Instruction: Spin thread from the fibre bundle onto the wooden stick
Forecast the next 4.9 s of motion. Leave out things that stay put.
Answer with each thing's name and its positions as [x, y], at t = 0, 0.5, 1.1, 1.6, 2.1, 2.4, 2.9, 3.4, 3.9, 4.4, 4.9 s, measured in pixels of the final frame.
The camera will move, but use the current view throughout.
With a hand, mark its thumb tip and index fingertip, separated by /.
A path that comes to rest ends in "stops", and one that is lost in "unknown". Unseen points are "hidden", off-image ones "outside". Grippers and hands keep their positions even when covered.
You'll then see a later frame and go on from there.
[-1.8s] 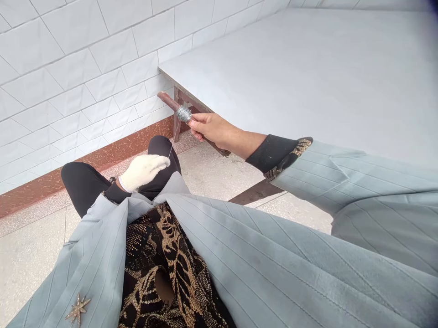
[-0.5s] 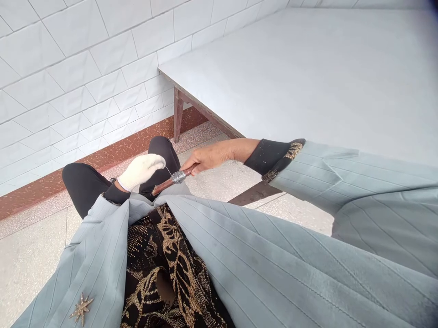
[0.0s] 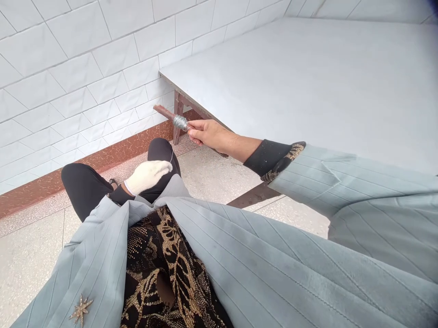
wooden stick wound with silver thread: [183, 125] [181, 178] [176, 139] [176, 172] [179, 131] [178, 167] [177, 127] [179, 174] [185, 112] [180, 172] [177, 127]
left hand: [165, 169]/[170, 173] [150, 155]/[156, 156] [161, 167]/[165, 171] [156, 161]/[162, 164] [165, 170]/[168, 174] [154, 160]/[159, 163] [163, 163]/[167, 168] [154, 161]/[158, 165] [164, 169]/[168, 174] [147, 154]/[155, 157] [166, 171]/[167, 176]
right hand: [182, 133]/[181, 135] [194, 177]/[189, 184] [182, 146]/[174, 144] [187, 176]/[180, 176] [183, 139]/[179, 141] [189, 170]/[182, 172] [179, 138]/[170, 136] [189, 180]/[185, 182] [183, 121]/[183, 126] [188, 172]/[184, 172] [179, 138]/[171, 136]

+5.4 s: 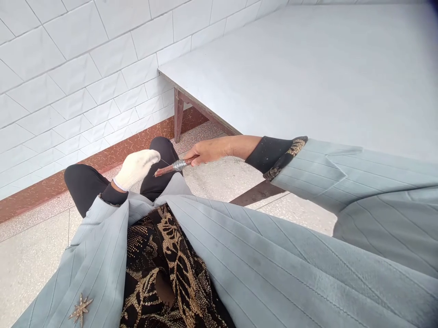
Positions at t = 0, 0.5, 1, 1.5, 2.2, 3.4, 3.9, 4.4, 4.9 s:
wooden stick wound with silver thread: [181, 165] [177, 123] [182, 171] [177, 121] [178, 169] [170, 148] [182, 159] [171, 144] [179, 147]
left hand: [152, 159]/[158, 162] [165, 163]/[168, 169] [152, 157]/[159, 159] [166, 166]/[169, 171] [149, 152]/[155, 154] [158, 160]/[161, 165] [155, 160]/[161, 164] unknown
right hand: [190, 169]/[188, 171] [178, 131]/[177, 136] [195, 173]/[190, 176] [178, 130]/[176, 133] [189, 175]/[182, 175] [179, 159]/[171, 158] [191, 163]/[192, 162] [179, 155]/[170, 153] [187, 154]/[181, 154]

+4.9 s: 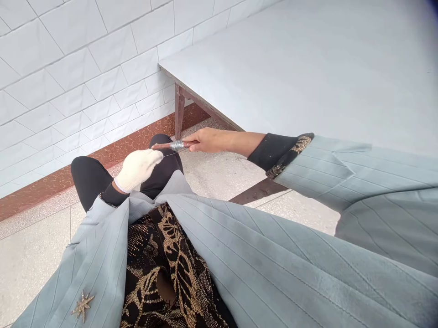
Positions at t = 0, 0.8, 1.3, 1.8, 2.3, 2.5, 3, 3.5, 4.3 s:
wooden stick wound with silver thread: [180, 145] [186, 124] [171, 167] [180, 140] [176, 141] [186, 119] [181, 167] [183, 128] [183, 124]
left hand: [155, 160]/[158, 161] [161, 167]/[166, 171] [148, 143]/[153, 150] [162, 166]/[161, 170] [160, 156]/[164, 162] [169, 169]/[170, 173] [151, 154]/[155, 157] [167, 165]/[169, 168] [163, 164]/[166, 169]
right hand: [189, 151]/[182, 152] [186, 135]/[184, 133] [182, 170]/[168, 167] [187, 149]/[187, 150] [185, 151]/[181, 151] [185, 129]/[190, 130] [192, 170]/[186, 173] [183, 136]/[188, 137] [183, 133]/[188, 135]

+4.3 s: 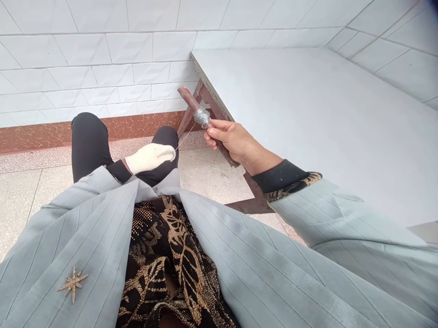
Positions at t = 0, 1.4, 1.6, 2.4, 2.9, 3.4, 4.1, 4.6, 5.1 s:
wooden stick wound with silver thread: [205, 121] [187, 162] [186, 172] [187, 158] [193, 127] [197, 122] [184, 170] [208, 114] [186, 169]
left hand: [169, 156]/[170, 162] [170, 160]/[167, 163] [169, 156]/[170, 161] [168, 147]/[172, 150] [169, 160]/[169, 166] [166, 154]/[164, 157] [165, 144]/[166, 149] [169, 165]/[167, 169] [162, 135]/[165, 137]
right hand: [202, 130]/[205, 134] [194, 164]/[193, 164] [197, 180]/[191, 178] [197, 164]/[190, 165] [198, 139]/[191, 140] [199, 134]/[196, 134] [196, 179]/[185, 177] [204, 125]/[209, 128] [195, 174]/[187, 171]

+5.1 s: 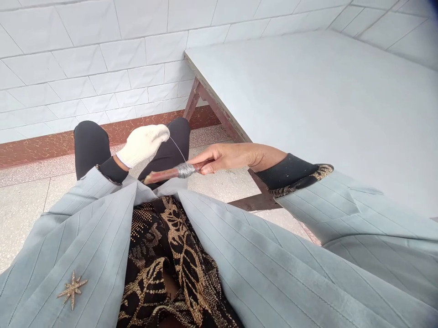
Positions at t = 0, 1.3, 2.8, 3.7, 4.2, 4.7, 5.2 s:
wooden stick wound with silver thread: [188, 169] [207, 115] [188, 169] [190, 161] [206, 114] [188, 169] [201, 121]
left hand: [161, 138]/[165, 139] [176, 166]/[176, 170] [165, 149]/[166, 152] [164, 149]/[166, 152] [174, 164]/[174, 168] [164, 151]/[166, 155] [174, 161]/[176, 165]
right hand: [197, 174]/[189, 171] [203, 123]/[203, 129] [199, 172]/[190, 173] [200, 166]/[193, 168] [202, 124]/[204, 129] [200, 172]/[191, 174] [198, 131]/[199, 134]

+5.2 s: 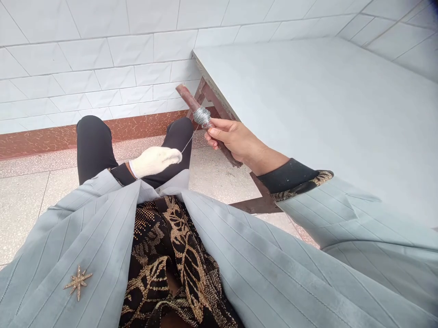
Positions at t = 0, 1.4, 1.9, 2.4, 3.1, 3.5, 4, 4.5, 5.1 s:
wooden stick wound with silver thread: [205, 120] hidden [204, 121] [204, 119] [205, 115] [198, 128] [187, 162] [197, 127] [191, 133]
left hand: [176, 160]/[177, 164] [166, 151]/[167, 155] [173, 158]/[174, 163] [171, 157]/[170, 160] [178, 167]/[178, 168] [175, 165]/[173, 167] [168, 147]/[171, 151] [175, 165]/[173, 167] [169, 150]/[172, 155]

